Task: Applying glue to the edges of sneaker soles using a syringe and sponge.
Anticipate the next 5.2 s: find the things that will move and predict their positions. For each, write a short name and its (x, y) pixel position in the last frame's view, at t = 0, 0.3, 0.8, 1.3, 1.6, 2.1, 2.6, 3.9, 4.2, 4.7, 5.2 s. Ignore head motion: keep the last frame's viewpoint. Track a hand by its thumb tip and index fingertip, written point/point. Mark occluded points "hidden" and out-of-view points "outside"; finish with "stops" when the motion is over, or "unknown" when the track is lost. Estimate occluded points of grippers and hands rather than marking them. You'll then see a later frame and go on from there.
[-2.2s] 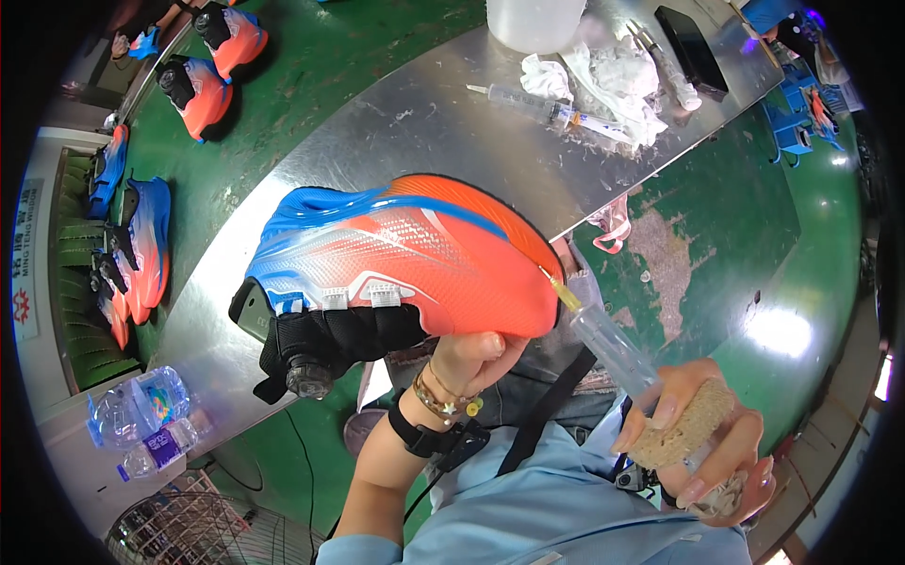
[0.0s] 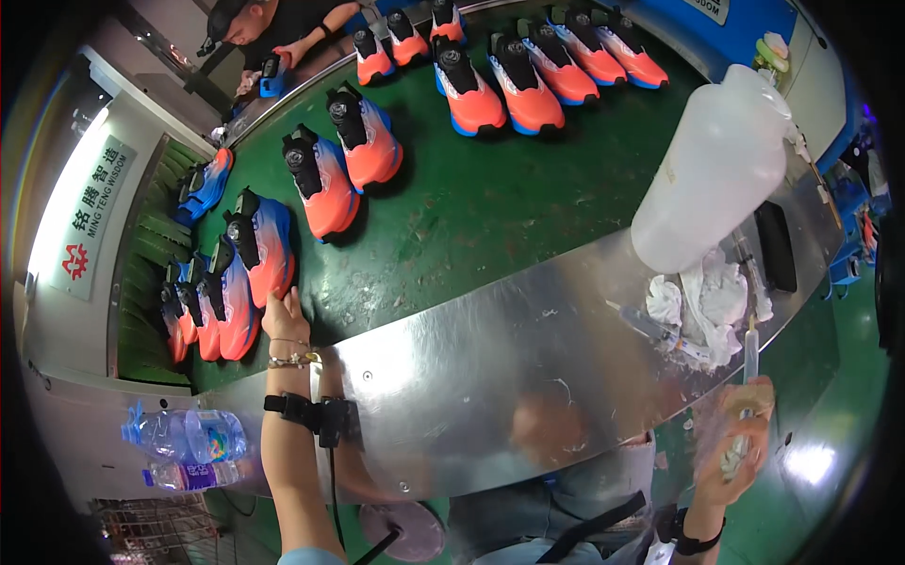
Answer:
orange and blue sneaker: (322, 184) (317, 180) (357, 368) (411, 545) outside outside outside (439, 425) (436, 404) (456, 456) (480, 470)
clear glue syringe with yellow needle: (751, 360) (747, 355) (755, 366) (743, 379) (670, 537) (622, 561) (599, 517) (579, 496) (571, 472) (552, 468) (557, 510)
small tan sponge block: (747, 401) (747, 394) (754, 403) (743, 410) (713, 561) outside (656, 547) (612, 520) (591, 500) (573, 495) (582, 533)
left hand: (268, 287)/(283, 286) (302, 208)/(321, 210) (315, 434)/(339, 413) (327, 519)/(300, 483) (486, 558)/(407, 511) outside/(517, 517) (461, 527)/(436, 417) (314, 307)/(339, 281) (316, 336)/(339, 329) (389, 510)/(403, 498) (464, 544)/(475, 507)

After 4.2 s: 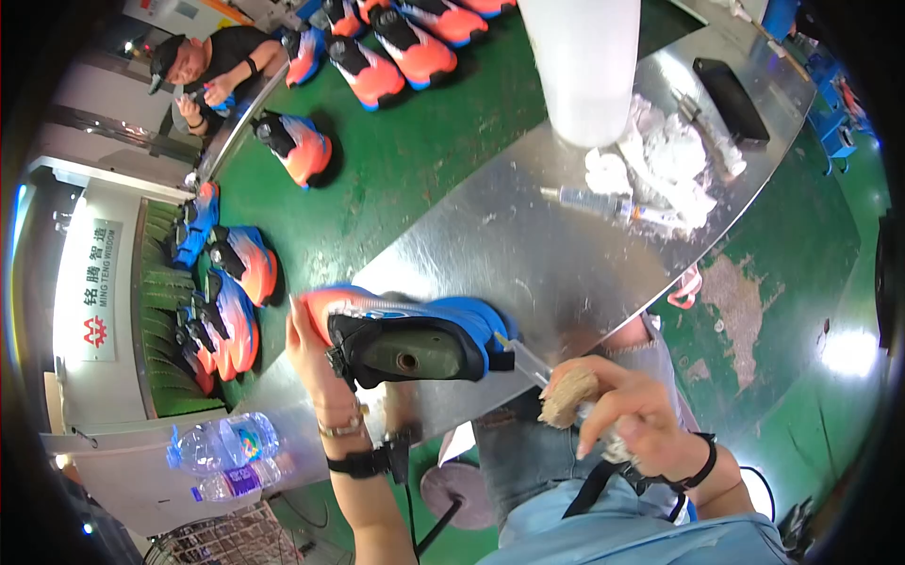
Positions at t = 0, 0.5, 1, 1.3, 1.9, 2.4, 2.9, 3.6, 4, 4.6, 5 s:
orange and blue sneaker: (407, 336) (444, 383) (461, 387) (451, 385) (475, 372) (469, 354) (471, 332) (415, 278) (255, 258) (248, 262) (248, 262)
orange and blue sneaker: (296, 147) (296, 147) (296, 147) (296, 147) (296, 147) (296, 147) (296, 147) (296, 147) (296, 147) (296, 147) (277, 179)
clear glue syringe with yellow needle: (536, 367) (515, 368) (533, 415) (571, 445) (638, 429) (633, 413) (613, 416) (708, 367) (691, 276) (689, 212) (699, 219)
small tan sponge block: (568, 398) (548, 395) (570, 439) (614, 475) (682, 483) (658, 486) (629, 492) (707, 445) (700, 327) (698, 249) (708, 262)
left hand: (295, 306)/(316, 296) (402, 462)/(417, 448) (475, 482)/(486, 443) (506, 472)/(522, 425) (553, 409)/(571, 333) (558, 362)/(577, 294) (538, 329)/(562, 317) (458, 284)/(491, 275) (253, 283)/(265, 276) (283, 218)/(304, 209) (283, 216)/(298, 208)
right hand: (615, 425)/(585, 446) (592, 417)/(562, 442) (630, 446)/(589, 481) (668, 501)/(626, 520) (740, 523)/(677, 546) (679, 564)/(640, 546) (630, 559)/(611, 538) (689, 531)/(671, 497) (712, 400)/(680, 388) (717, 297)/(688, 305) (731, 311)/(698, 319)

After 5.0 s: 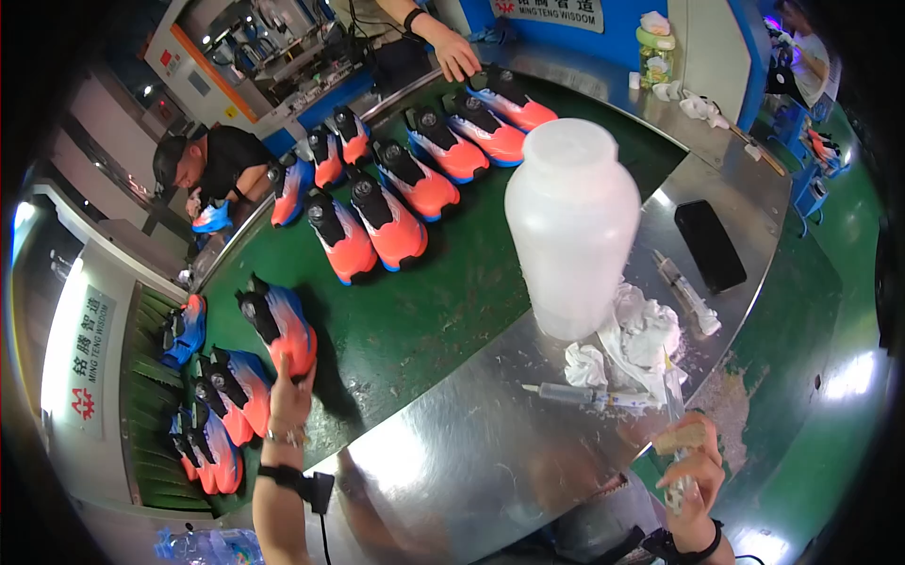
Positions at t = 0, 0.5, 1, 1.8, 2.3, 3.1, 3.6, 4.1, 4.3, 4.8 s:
orange and blue sneaker: (280, 325) (400, 564) outside outside outside (390, 518) (394, 497) (424, 537) (442, 550) (446, 560)
clear glue syringe with yellow needle: (676, 400) (672, 419) (640, 502) outside outside (513, 559) (506, 542) (489, 544) (492, 557) outside
small tan sponge block: (680, 438) (676, 430) (664, 528) outside outside outside (538, 562) (516, 563) outside outside
left hand: (284, 351)/(298, 343) outside (294, 544)/(283, 513) outside outside/(342, 510) (283, 460)/(273, 414) (289, 466)/(289, 444) outside outside outside
right hand: (694, 484)/(668, 482) (695, 458)/(664, 465) outside/(662, 555) unknown

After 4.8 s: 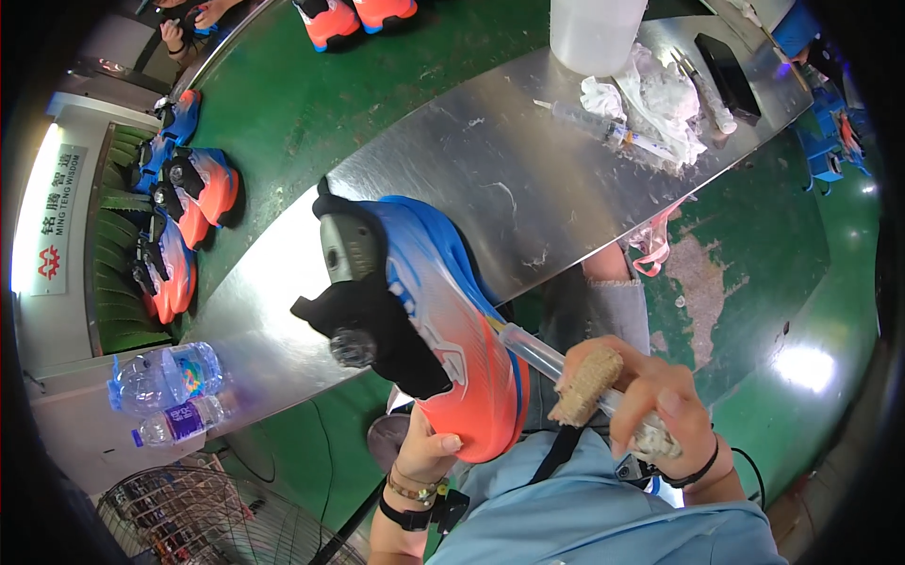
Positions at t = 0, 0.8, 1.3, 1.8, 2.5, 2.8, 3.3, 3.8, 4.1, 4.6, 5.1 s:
orange and blue sneaker: (421, 322) (480, 267) (479, 209) (494, 187) (219, 150) stops
orange and blue sneaker: (327, 21) (327, 21) (327, 21) (327, 21) (327, 21) (327, 21) (305, 60) (357, 376) (256, 379) (297, 304) (273, 187)
clear glue syringe with yellow needle: (537, 355) (658, 355) (633, 338) (612, 337) (670, 228) (693, 132) (718, 149) (674, 137) (651, 143) (607, 346) (552, 290)
small tan sponge block: (587, 387) (710, 423) (669, 433) (638, 426) (686, 276) (704, 172) (726, 198) (709, 169) (695, 205) (763, 402) (702, 366)
left hand: (457, 441)/(474, 386) (553, 324)/(553, 234) (533, 234)/(550, 200) (527, 211)/(556, 203) (230, 179)/(245, 174) (285, 70)/(316, 73) (277, 111)/(296, 103) (322, 445)/(333, 423) (209, 363)/(200, 312) (420, 355)/(325, 176) (359, 340)/(307, 125)
right hand: (665, 395)/(613, 449) (762, 471)/(698, 487) (688, 508)/(644, 493) (645, 498)/(619, 479) (698, 355)/(655, 346) (716, 215)/(677, 228) (750, 250)/(712, 254) (717, 199)/(693, 212) (782, 281)/(713, 280) unknown

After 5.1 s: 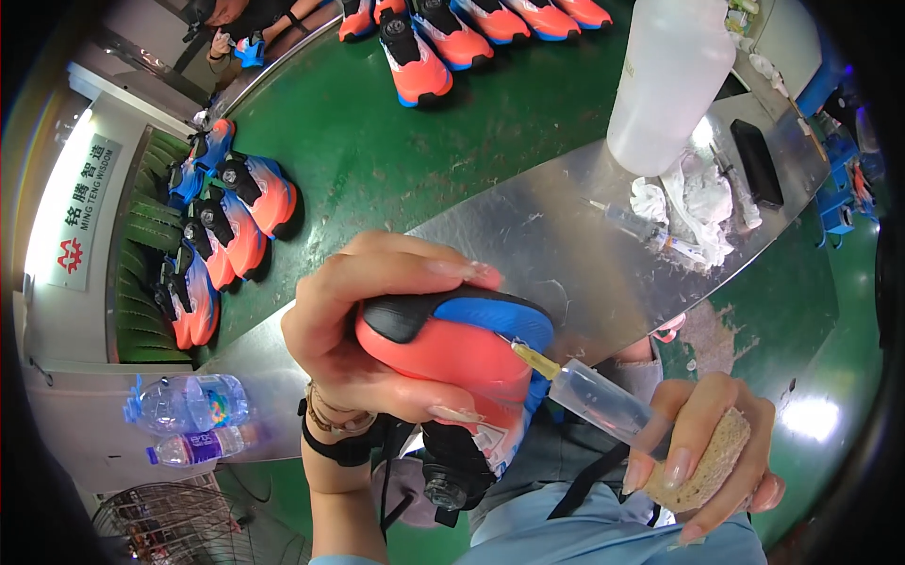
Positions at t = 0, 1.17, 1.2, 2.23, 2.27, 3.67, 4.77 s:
orange and blue sneaker: (464, 374) (422, 321) (418, 323) (446, 384) (448, 384) (511, 354) (506, 307)
clear glue syringe with yellow needle: (608, 407) (563, 406) (564, 406) (542, 365) (542, 370) (671, 428) (626, 425)
small tan sponge block: (703, 463) (610, 429) (610, 429) (573, 397) (574, 401) (708, 478) (640, 498)
left hand: (478, 451)/(440, 269) (303, 218)/(322, 186) (301, 215)/(319, 187) (411, 476)/(408, 452) (426, 484)/(420, 454) (572, 398)/(593, 341) (564, 325)/(590, 309)
right hand: (782, 471)/(700, 527) (671, 441)/(627, 483) (670, 440)/(626, 482) (629, 418)/(587, 450) (631, 420)/(589, 453) (756, 525)/(688, 536) (646, 562)/(619, 539)

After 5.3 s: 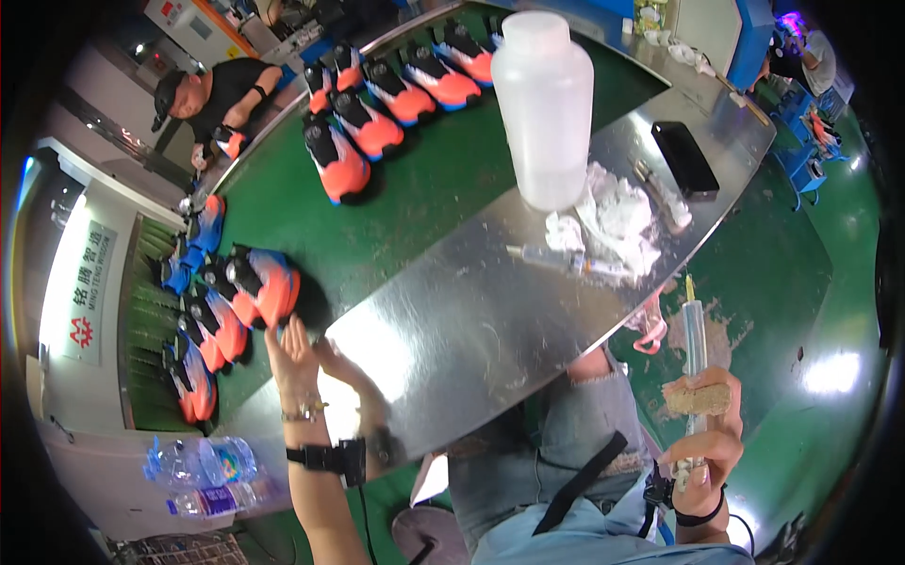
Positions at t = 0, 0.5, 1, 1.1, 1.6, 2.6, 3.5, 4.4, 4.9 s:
orange and blue sneaker: (400, 93) (400, 93) (384, 92) (384, 89) (389, 433) (307, 503) (365, 404) (370, 394) (381, 396)
clear glue syringe with yellow needle: (694, 342) (644, 257) (646, 252) (654, 254) (640, 269) (570, 457) (486, 415) (505, 425) (486, 408)
small tan sponge block: (697, 400) (647, 275) (658, 286) (667, 291) (653, 272) (677, 493) (560, 432) (548, 442) (520, 433)
left hand: (265, 324)/(285, 318) (367, 182)/(393, 186) (385, 109)/(395, 114) (380, 112)/(391, 114) (372, 522)/(388, 503) (421, 456)/(365, 374) (272, 390)/(278, 315) (250, 330)/(248, 312) (280, 399)/(296, 394)
right hand: (686, 471)/(666, 452) (654, 321)/(636, 324) (669, 314)/(651, 321) (679, 323)/(660, 329) (661, 316)/(643, 322) (772, 490)/(689, 551) (658, 423)/(582, 488) (606, 447)/(574, 484) (553, 460)/(541, 475)

